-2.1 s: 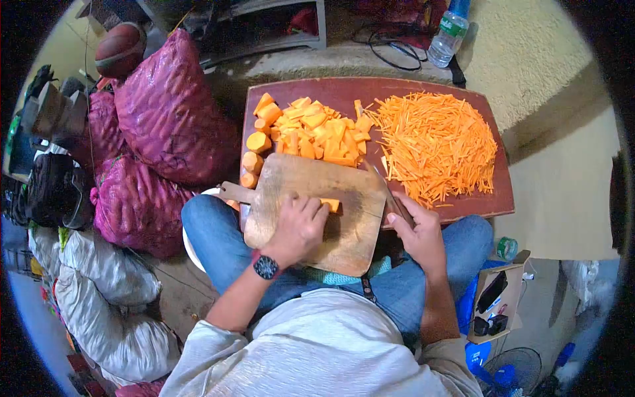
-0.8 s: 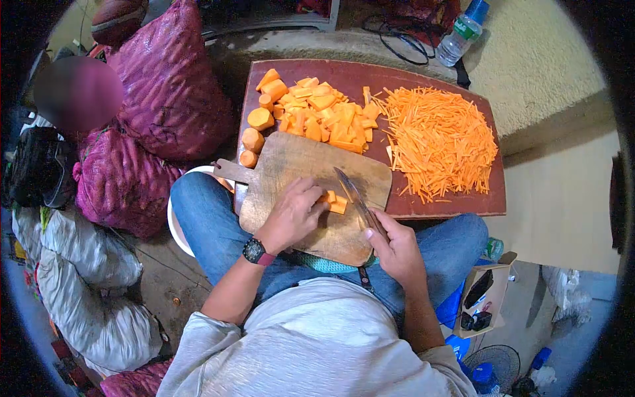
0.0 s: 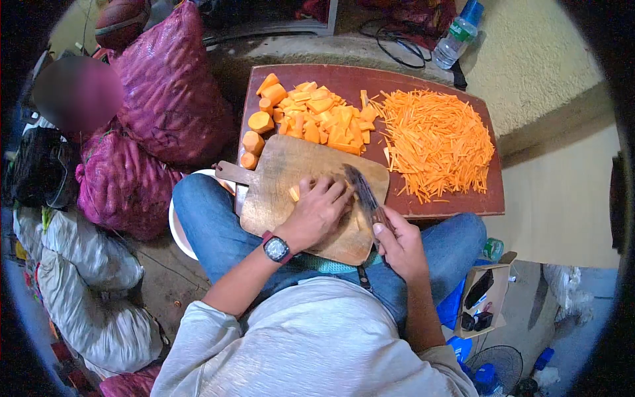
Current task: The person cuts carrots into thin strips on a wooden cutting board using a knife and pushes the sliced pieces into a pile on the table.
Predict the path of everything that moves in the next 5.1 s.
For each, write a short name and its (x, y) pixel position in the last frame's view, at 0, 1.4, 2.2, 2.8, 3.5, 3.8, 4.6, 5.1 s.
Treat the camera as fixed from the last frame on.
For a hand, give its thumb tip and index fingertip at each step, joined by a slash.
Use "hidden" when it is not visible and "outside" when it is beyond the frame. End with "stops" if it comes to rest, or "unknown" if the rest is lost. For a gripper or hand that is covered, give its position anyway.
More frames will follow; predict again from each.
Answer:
kitchen knife with wooden handle: (368, 200) (412, 168) (378, 197) (353, 214) (345, 210) (344, 212) (336, 210) (325, 199)
stack of carrot slices: (346, 197) (327, 191) (335, 197) (333, 201) (333, 201) (332, 199) (334, 202) (328, 194)
left hand: (342, 211)/(349, 190) (376, 203)/(394, 181) (341, 211)/(340, 185) (326, 218)/(333, 200) (324, 216)/(331, 200) (323, 216)/(331, 201) stops
right hand: (376, 226)/(373, 208) (422, 184)/(416, 171) (391, 221)/(389, 205) (364, 238)/(362, 221) (353, 236)/(356, 221) (353, 238)/(352, 222) (349, 241)/(349, 221) (340, 229)/(338, 213)

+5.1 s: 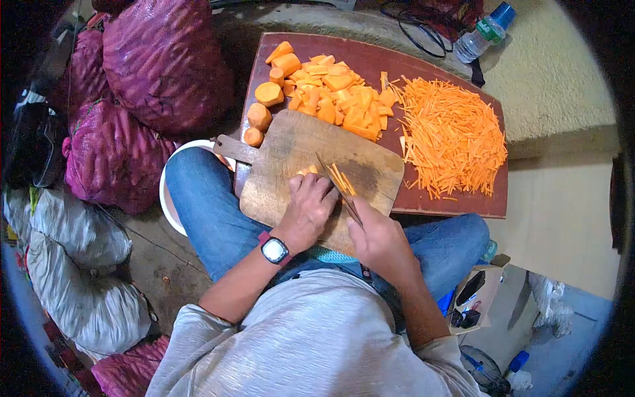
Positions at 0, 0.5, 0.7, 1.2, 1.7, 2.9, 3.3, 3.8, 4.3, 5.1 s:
kitchen knife with wooden handle: (339, 190) (353, 211) (343, 196) (349, 208) (342, 198) (354, 209) (355, 209) (355, 198) (360, 205) (390, 196)
stack of carrot slices: (340, 182) (343, 187) (342, 185) (343, 188) (342, 183) (339, 188) (339, 188) (339, 188) (373, 177) (420, 163)
small stack of carrot slices: (308, 172) (308, 172) (308, 172) (308, 172) (308, 172) hidden (313, 169) (316, 168) (320, 167) (316, 172)
left hand: (332, 207)/(337, 191) (331, 206)/(334, 191) (332, 207)/(335, 190) (330, 209)/(335, 193) (329, 211)/(336, 190) (320, 192)/(321, 181) (323, 196)/(327, 185) (315, 188)/(316, 177) (309, 186)/(307, 171) (317, 179)/(316, 171)
right hand: (353, 223)/(353, 206) (361, 237)/(360, 218) (356, 229)/(355, 210) (356, 236)/(356, 214) (356, 226)/(356, 210) (364, 236)/(363, 218) (363, 236)/(363, 217) (365, 227)/(364, 209) (371, 236)/(369, 225) (401, 216)/(399, 201)

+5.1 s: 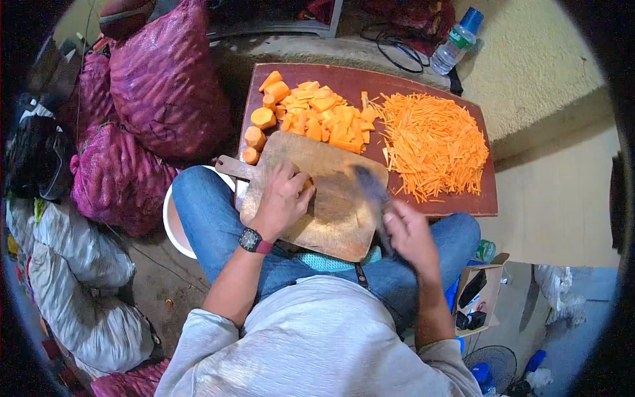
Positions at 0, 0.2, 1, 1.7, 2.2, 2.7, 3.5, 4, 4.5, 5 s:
kitchen knife with wooden handle: (375, 198) (423, 174) (339, 208) (322, 197) (325, 205) (317, 199) (318, 204) (322, 205) (319, 203) (337, 203)
left hand: (308, 189)/(307, 182) (313, 201)/(316, 188) (306, 204)/(313, 195) (302, 207)/(312, 194) (301, 204)/(309, 192) (300, 205)/(306, 194) (300, 213)/(301, 198) (297, 211)/(300, 195) (298, 209)/(299, 195) (287, 183)/(285, 181)
right hand: (387, 215)/(385, 203) (425, 187)/(422, 182) (353, 230)/(352, 218) (337, 225)/(338, 212) (336, 233)/(339, 221) (333, 228)/(334, 213) (333, 229)/(334, 218) (338, 228)/(337, 216) (329, 223)/(332, 212) (353, 225)/(352, 217)

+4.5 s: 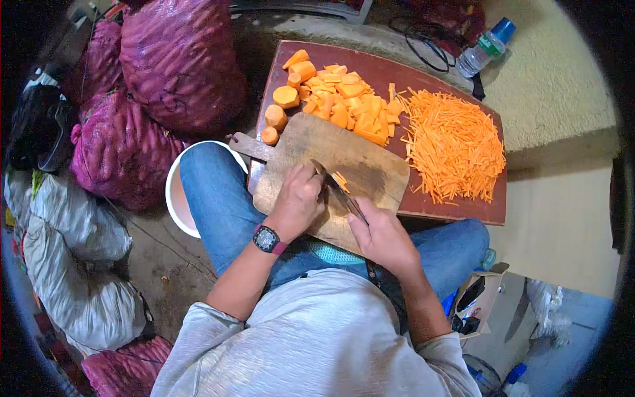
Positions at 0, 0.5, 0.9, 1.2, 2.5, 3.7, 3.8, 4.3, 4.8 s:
kitchen knife with wooden handle: (341, 195) (360, 197) (448, 167) (430, 168) (472, 168) (466, 152) (465, 152) (454, 149) (422, 173)
flat carrot slices: hidden hidden hidden hidden hidden (391, 89) (390, 82) (356, 115) (365, 174)
pile of thin carrot strips: (453, 145) (453, 145) (453, 145) (456, 142) (471, 149) (453, 146) stops
left hand: (317, 197)/(319, 184) (309, 169)/(307, 167) (325, 184)/(324, 183) (328, 182)/(327, 181) (466, 137)/(473, 118) (392, 91)/(394, 80) (392, 90)/(392, 78) (361, 119)/(360, 110) (352, 176)/(361, 171)
right hand: (351, 217)/(354, 206) (375, 221)/(373, 212) (453, 184)/(453, 177) (434, 185)/(433, 180) (459, 176)/(466, 158) (466, 171)/(466, 164) (465, 171)/(465, 163) (452, 169)/(458, 157) (429, 198)/(430, 180)

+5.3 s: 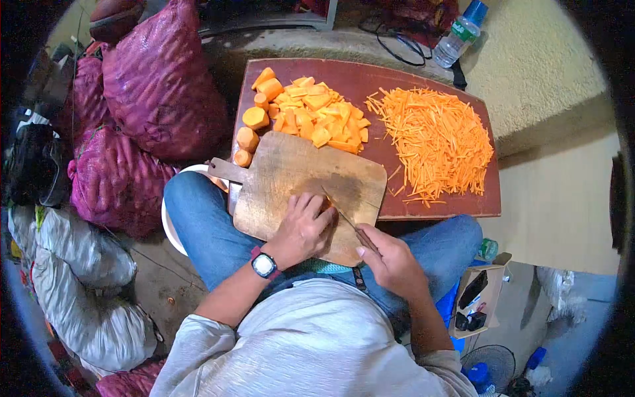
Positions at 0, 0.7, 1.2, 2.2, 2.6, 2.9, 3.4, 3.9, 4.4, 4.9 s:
kitchen knife with wooden handle: (349, 221) (348, 222) (334, 209) (331, 212) (326, 210) (331, 217) (330, 212) stops
right hand: (361, 250)/(360, 229) (362, 257)/(361, 233) (348, 241)/(348, 218) (345, 245)/(345, 225) (339, 242)/(341, 222) (343, 245)/(343, 228) (341, 240)/(341, 220) (342, 242)/(340, 225) (340, 238)/(339, 220) (337, 238)/(338, 224)

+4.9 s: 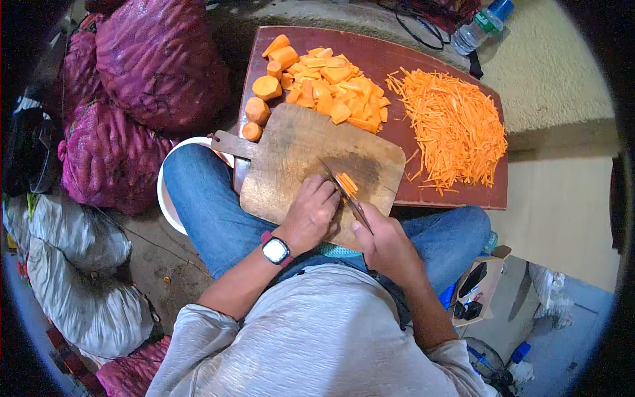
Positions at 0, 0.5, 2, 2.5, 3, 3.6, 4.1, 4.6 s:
kitchen knife with wooden handle: (347, 198) (349, 184) (460, 135) (466, 154) (446, 144) (440, 141) (438, 137) (435, 141)
pile of thin carrot strips: (451, 127) (451, 127) (463, 127) (481, 130) (465, 126) stops
left hand: (333, 216)/(340, 194) (331, 217)/(339, 194) (328, 182)/(328, 180) (454, 125)/(452, 114) (382, 79)/(378, 70) (368, 100)/(373, 80) (368, 92)/(365, 82) (374, 94)/(374, 89)
right hand: (357, 225)/(357, 209) (363, 214)/(360, 198) (459, 150)/(459, 140) (451, 167)/(461, 157) (448, 167)/(453, 149) (441, 164)/(445, 153) (439, 159)/(443, 149) (434, 165)/(440, 148)

